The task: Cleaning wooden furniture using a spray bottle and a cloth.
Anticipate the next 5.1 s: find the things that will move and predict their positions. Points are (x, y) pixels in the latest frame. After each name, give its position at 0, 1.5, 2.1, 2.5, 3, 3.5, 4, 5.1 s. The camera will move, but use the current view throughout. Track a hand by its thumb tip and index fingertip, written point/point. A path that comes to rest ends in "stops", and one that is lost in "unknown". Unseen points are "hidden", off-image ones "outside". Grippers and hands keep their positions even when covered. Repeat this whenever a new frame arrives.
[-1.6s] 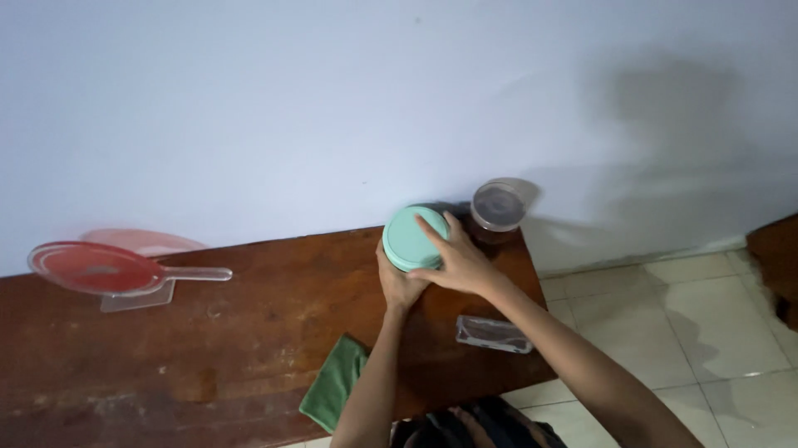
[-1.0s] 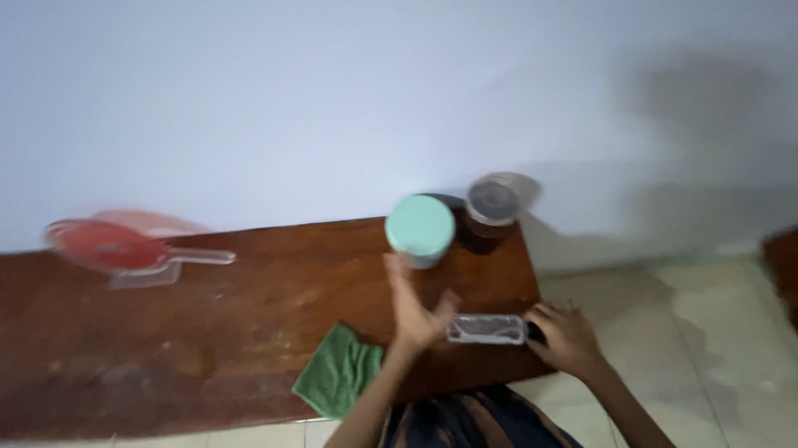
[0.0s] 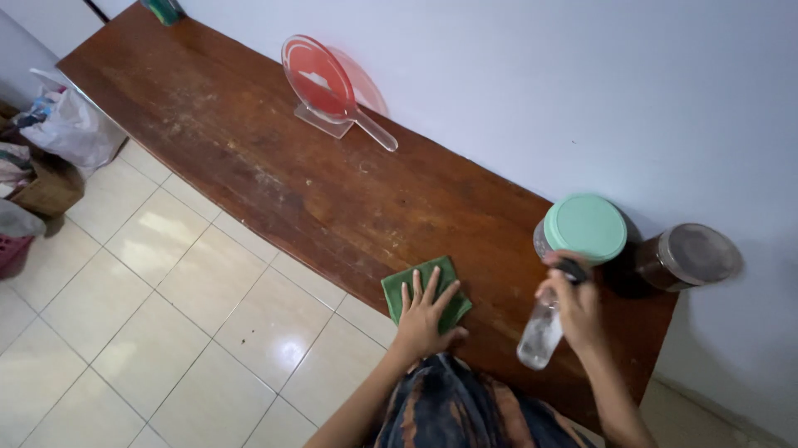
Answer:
clear spray bottle with black trigger: (546, 324) (407, 222) (467, 297) (394, 276) (191, 141) (195, 133) (176, 125) (255, 174)
green cloth: (425, 296) (377, 365) (283, 307) (261, 266) (252, 293) (218, 278) (232, 193) (414, 272)
left hand: (465, 329)/(455, 281) (337, 354)/(341, 342) (250, 294)/(255, 282) (236, 242)/(247, 234) (231, 279)/(240, 271) (195, 252)/(206, 246) (265, 188)/(269, 174) (266, 181)/(271, 160)
right hand: (554, 270)/(546, 265) (352, 171)/(375, 172) (438, 231)/(462, 250) (413, 213)/(426, 240) (191, 115)/(213, 114) (210, 123)/(223, 97) (296, 176)/(306, 169) (397, 261)/(429, 252)

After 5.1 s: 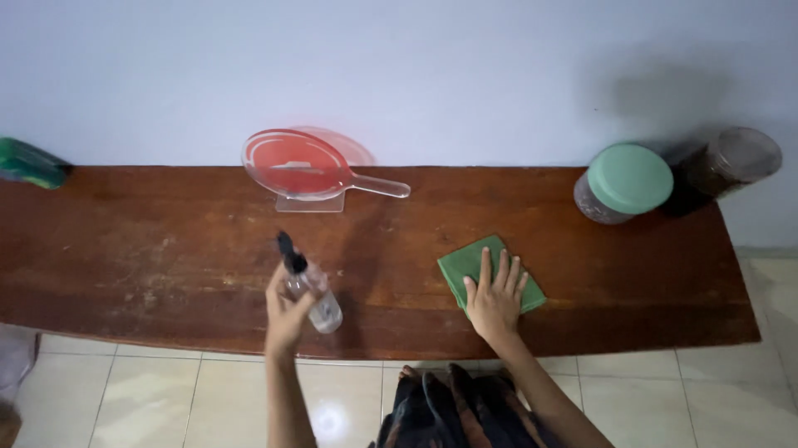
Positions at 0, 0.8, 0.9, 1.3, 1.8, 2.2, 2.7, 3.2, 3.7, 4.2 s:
clear spray bottle with black trigger: (313, 294) (278, 381) (288, 380) (419, 339) (617, 326) (706, 288) (686, 258) (694, 260) (650, 211) (654, 224)
green cloth: (490, 276) (544, 247) (520, 283) (516, 297) (516, 297) (517, 271) (457, 262) (464, 254) (437, 239) (435, 270)
left hand: (318, 293)/(305, 270) (281, 356)/(261, 347) (295, 355)/(275, 343) (442, 341)/(406, 308) (587, 284)/(567, 271) (560, 253)/(524, 230) (487, 244)/(472, 221) (495, 238)/(483, 216) (462, 220)/(449, 200) (460, 262)/(454, 237)
right hand: (466, 278)/(488, 250) (551, 258)/(547, 244) (529, 292)/(522, 269) (480, 325)/(460, 279) (618, 309)/(592, 289) (686, 255)/(683, 257) (670, 253)/(660, 251) (693, 249)/(673, 235) (631, 192)/(618, 176) (652, 208)/(639, 188)

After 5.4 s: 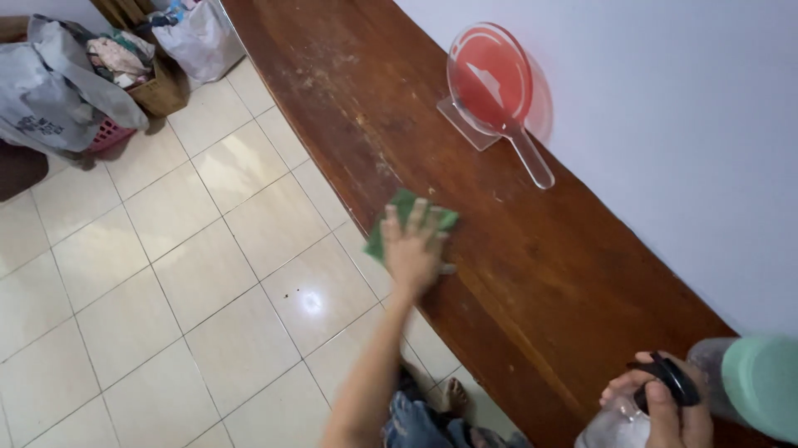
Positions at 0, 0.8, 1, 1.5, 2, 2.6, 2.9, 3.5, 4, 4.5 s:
clear spray bottle with black trigger: (627, 417) (568, 390) (571, 391) (599, 399) outside outside outside outside (593, 394) (519, 360)
green cloth: (410, 231) (434, 290) (374, 201) (395, 244) (492, 347) (510, 350) (603, 414) (557, 377) (580, 305) (483, 263)
left hand: (452, 249)/(449, 225) (442, 309)/(454, 282) (398, 225)/(404, 198) (424, 252)/(418, 224) (513, 372)/(530, 345) (543, 388)/(564, 364) outside/(643, 441) (581, 407)/(608, 394) (593, 334)/(611, 313) (480, 285)/(501, 270)
right hand: (655, 379)/(646, 359) (580, 319)/(585, 308) (577, 320)/(581, 308) (615, 343)/(605, 327) outside outside outside outside (701, 374)/(706, 363) (569, 294)/(571, 287)

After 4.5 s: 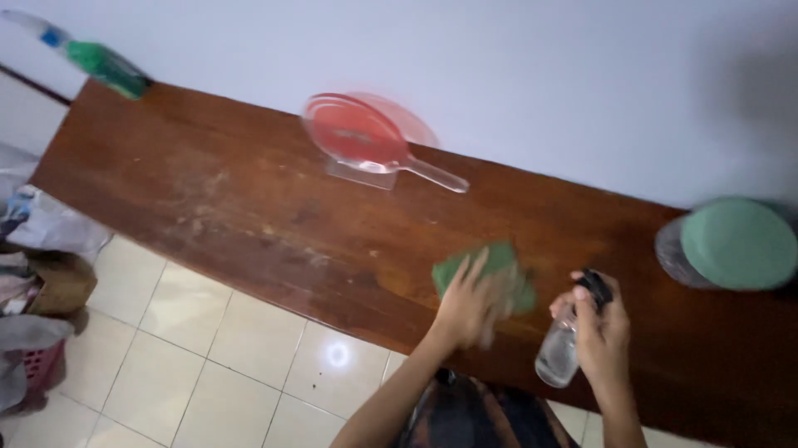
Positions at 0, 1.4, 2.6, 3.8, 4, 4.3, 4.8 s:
clear spray bottle with black trigger: (565, 341) (572, 276) (583, 260) (583, 260) (582, 247) (425, 205) (270, 307)
green cloth: (484, 283) (474, 291) (474, 291) (491, 272) (489, 270) (483, 270) (466, 205)
red hand mirror with clear handle and stand: (357, 136) (383, 141) (173, 143) stops
left hand: (495, 308)/(504, 282) (328, 135)/(324, 124) (154, 142)/(155, 131) (548, 254)/(593, 200) (560, 264)/(597, 233) (433, 217)/(428, 193) (285, 290)/(269, 273)
right hand: (580, 291)/(576, 279) (534, 261)/(612, 252) (239, 163)/(234, 157) (484, 275)/(492, 269) (478, 263)/(492, 253) (459, 263)/(495, 249) (427, 175)/(470, 168)

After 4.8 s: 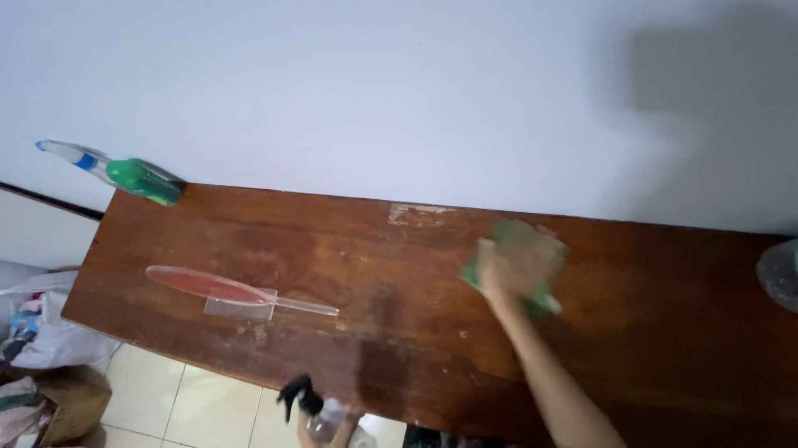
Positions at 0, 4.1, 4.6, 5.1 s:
clear spray bottle with black trigger: (328, 422) (377, 412) (420, 385) (411, 396)
green cloth: (515, 265) (570, 245) (544, 344) (536, 383)
left hand: (354, 410)/(330, 391) (404, 439)/(385, 395) (437, 412)/(418, 378) (436, 425)/(417, 386)
right hand: (478, 247)/(520, 232) (531, 240)/(548, 227) (495, 361)/(512, 317) (498, 402)/(494, 363)

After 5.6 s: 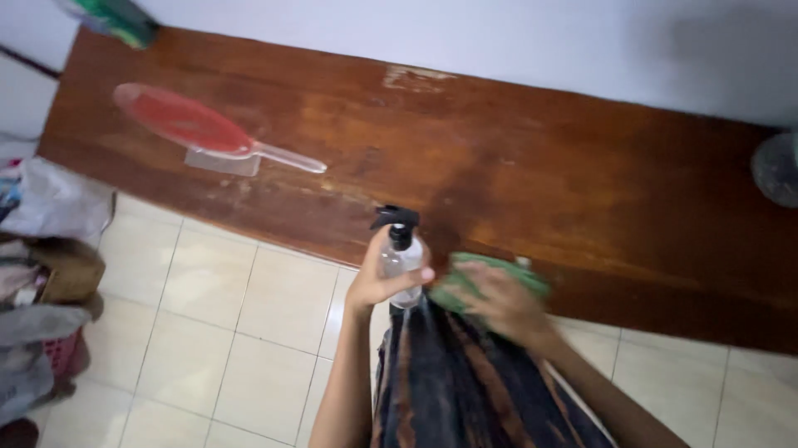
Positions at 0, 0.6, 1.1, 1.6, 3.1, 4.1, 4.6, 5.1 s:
clear spray bottle with black trigger: (401, 261) (381, 278) (500, 320) (542, 342) (614, 417) (150, 156) (177, 128) (366, 70)
green cloth: (490, 285) (406, 262) (558, 280) (719, 275) (655, 299) (416, 210) stops
red hand mirror with clear handle and stand: (187, 123) (187, 123) (187, 123) (187, 123) (187, 123) (204, 113) (237, 96) (431, 33)
left hand: (428, 274)/(416, 238) (406, 296)/(392, 252) (519, 340)/(524, 300) (568, 369)/(572, 328) (648, 432)/(625, 390) (171, 151)/(129, 122) (193, 121)/(158, 72) (381, 66)/(370, 40)
right hand: (465, 304)/(453, 272) (388, 276)/(383, 248) (514, 285)/(524, 255) (688, 256)/(717, 240) (628, 302)/(656, 277) (245, 132)/(242, 90) (270, 100)/(277, 92) (470, 42)/(476, 38)

